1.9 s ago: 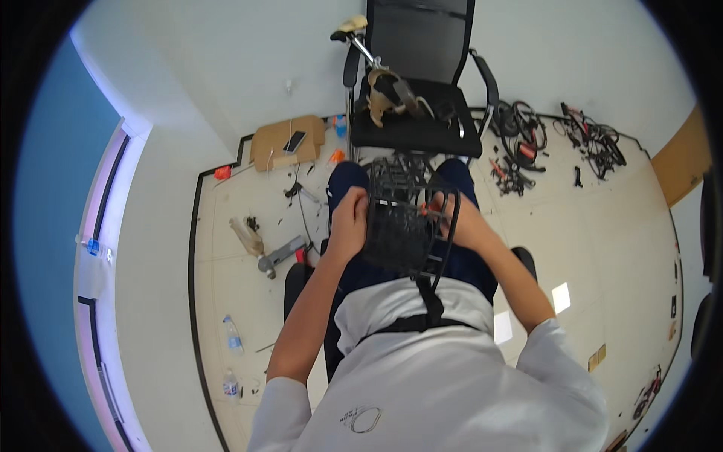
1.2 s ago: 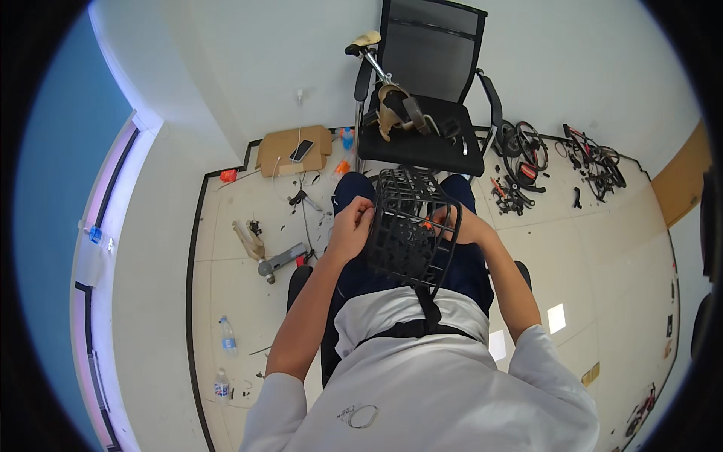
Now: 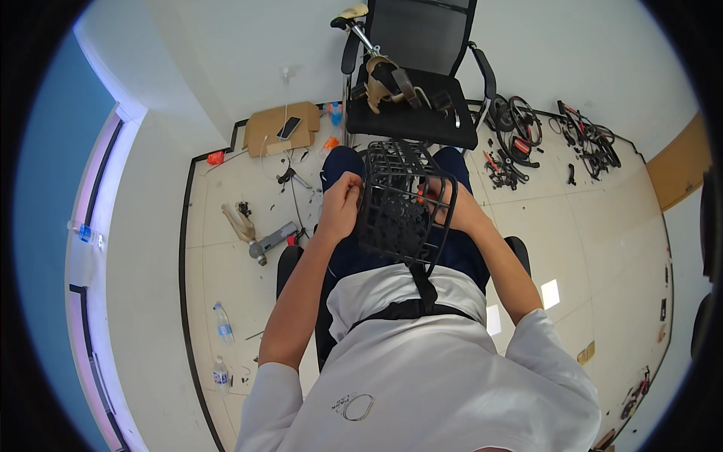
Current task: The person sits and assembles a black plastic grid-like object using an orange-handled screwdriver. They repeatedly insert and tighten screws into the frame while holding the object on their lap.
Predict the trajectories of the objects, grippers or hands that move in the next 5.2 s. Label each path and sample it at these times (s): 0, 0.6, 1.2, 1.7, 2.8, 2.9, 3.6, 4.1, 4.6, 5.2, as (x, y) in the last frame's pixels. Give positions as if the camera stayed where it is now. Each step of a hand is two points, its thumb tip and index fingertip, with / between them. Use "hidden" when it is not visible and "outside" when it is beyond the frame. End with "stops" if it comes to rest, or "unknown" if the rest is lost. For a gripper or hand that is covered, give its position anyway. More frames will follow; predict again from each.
orange-handled screwdriver: (423, 195) (424, 197) (431, 198) (425, 193) (425, 196) (424, 197) (456, 186) (391, 179) stops
right hand: (428, 205)/(425, 191) (430, 209)/(431, 200) (454, 178)/(441, 187) (436, 196)/(440, 193) (437, 200)/(439, 192) (437, 201)/(438, 193) (445, 173)/(443, 172) (379, 192)/(372, 188) stops

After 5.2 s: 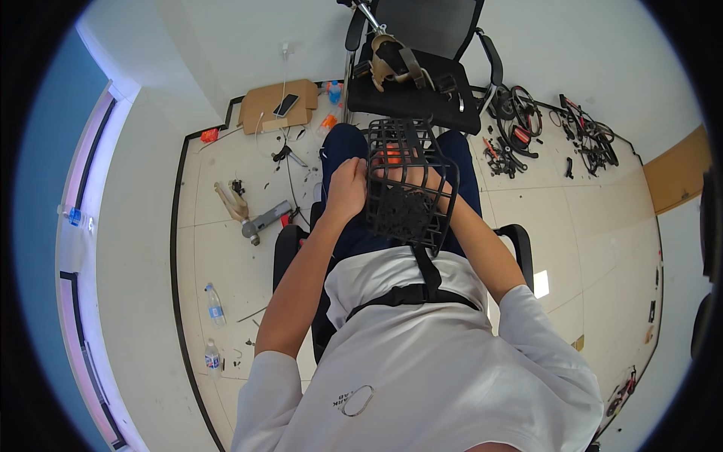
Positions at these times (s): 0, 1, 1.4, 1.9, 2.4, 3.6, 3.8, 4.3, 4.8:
black plastic bicycle basket: (409, 184) (409, 183) (408, 183) (410, 184) (412, 183) (408, 184) (410, 184) (400, 179) (393, 179)
orange-handled screwdriver: (394, 156) (388, 164) (388, 164) (389, 165) (394, 167) (394, 167) (390, 175) (381, 175) (375, 178)
right hand: (381, 177)/(371, 167) (375, 179)/(375, 166) (373, 179)/(376, 167) (375, 180)/(376, 165) (377, 174)/(376, 162) (386, 181)/(375, 169) (382, 184)/(376, 169) (375, 172)/(367, 162) (370, 187)/(357, 170)

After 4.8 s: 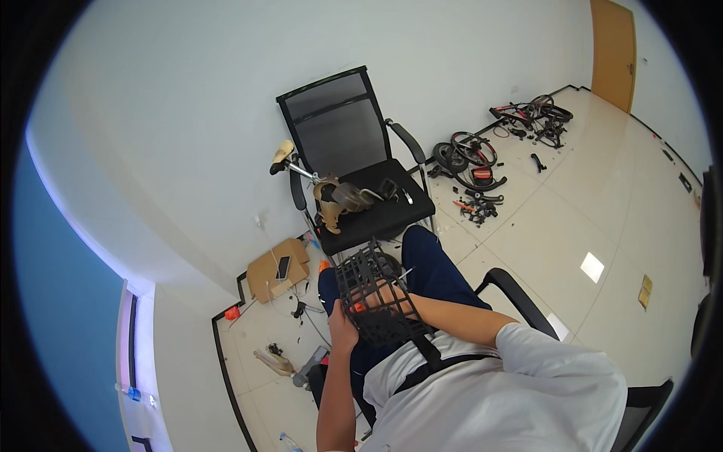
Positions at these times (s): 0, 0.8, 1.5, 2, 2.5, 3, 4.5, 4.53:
black plastic bicycle basket: (378, 296) (379, 297) (380, 296) (380, 294) (379, 294) (387, 287) (393, 289) (393, 290)
orange-handled screwdriver: (363, 304) (361, 300) (364, 293) (365, 291) (365, 291) (429, 250) (401, 267) (402, 267)
right hand: (362, 312)/(346, 305) (360, 306)/(348, 300) (365, 308)/(356, 300) (362, 303)/(360, 294) (363, 306)/(359, 298) (418, 223)/(423, 235) (417, 236)/(410, 257) (417, 236)/(410, 257)

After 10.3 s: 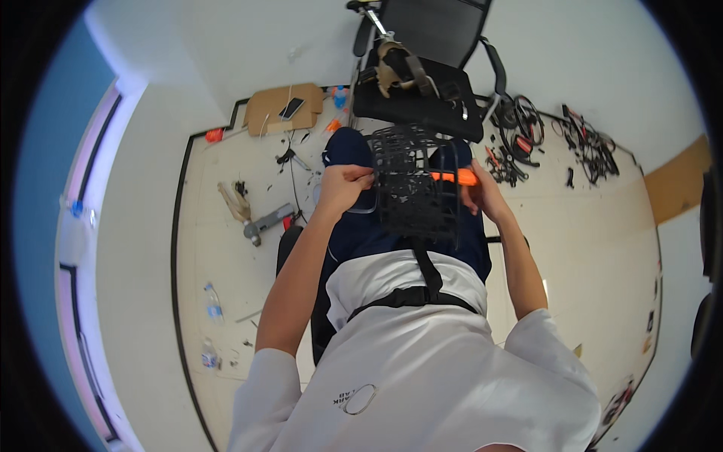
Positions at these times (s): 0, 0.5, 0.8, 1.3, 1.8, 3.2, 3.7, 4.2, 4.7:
black plastic bicycle basket: (416, 184) (401, 182) (395, 182) (393, 177) (389, 176) (395, 178) (397, 179) (402, 179) (405, 179)
orange-handled screwdriver: (441, 176) (436, 178) (430, 177) (429, 175) (426, 172) (430, 172) (429, 174) stops
left hand: (370, 178)/(372, 173) (361, 181)/(362, 176) (357, 182)/(359, 178) (351, 172)/(355, 173) (346, 173)/(352, 173) (354, 173)/(358, 171) (352, 174)/(356, 175) (356, 175)/(358, 176) (358, 176)/(361, 174)
right hand: (474, 162)/(463, 174) (467, 167)/(454, 189) (465, 162)/(451, 178) (455, 166)/(449, 177) (452, 164)/(445, 168) (456, 167)/(449, 169) (455, 172)/(450, 172) (456, 176)/(452, 174) (459, 169)/(451, 178)

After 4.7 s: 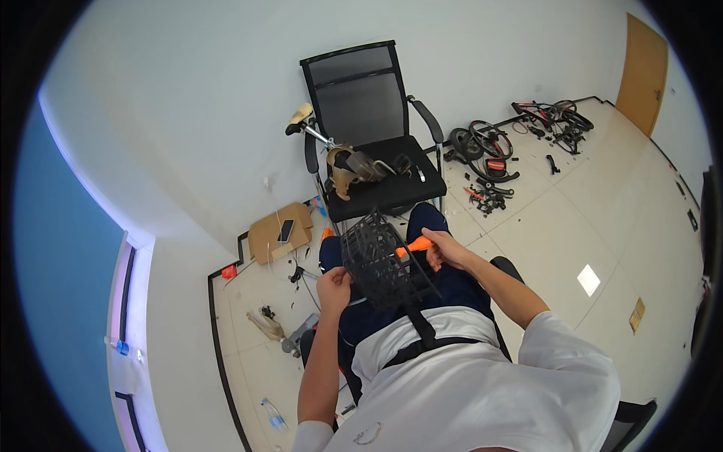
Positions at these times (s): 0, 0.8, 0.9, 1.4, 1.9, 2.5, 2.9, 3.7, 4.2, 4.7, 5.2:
left hand: (347, 275)/(350, 272) (352, 273)/(354, 269) (352, 272)/(354, 269) (352, 272)/(354, 269) (350, 273)/(354, 271) (354, 272)/(357, 269) (360, 278)/(361, 276) (358, 264)/(358, 264) (351, 266)/(355, 265) stops

